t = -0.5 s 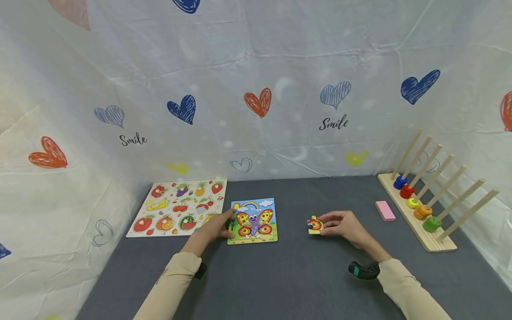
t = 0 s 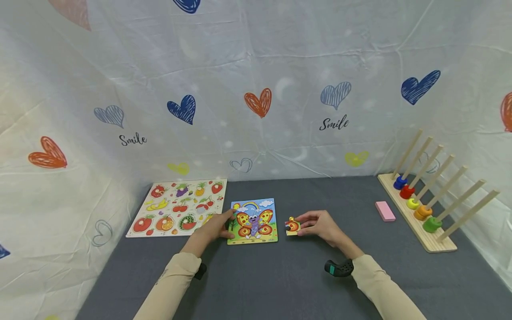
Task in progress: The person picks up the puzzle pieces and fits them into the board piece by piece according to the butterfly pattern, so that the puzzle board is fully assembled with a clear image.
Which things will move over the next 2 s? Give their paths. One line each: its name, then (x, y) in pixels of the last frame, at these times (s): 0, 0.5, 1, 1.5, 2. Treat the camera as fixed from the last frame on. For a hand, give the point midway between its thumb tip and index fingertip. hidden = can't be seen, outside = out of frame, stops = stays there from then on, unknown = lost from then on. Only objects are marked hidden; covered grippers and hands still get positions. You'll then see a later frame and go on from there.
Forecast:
butterfly puzzle piece: (293, 227) (268, 228) stops
right hand: (295, 227) (272, 228) (265, 230) stops

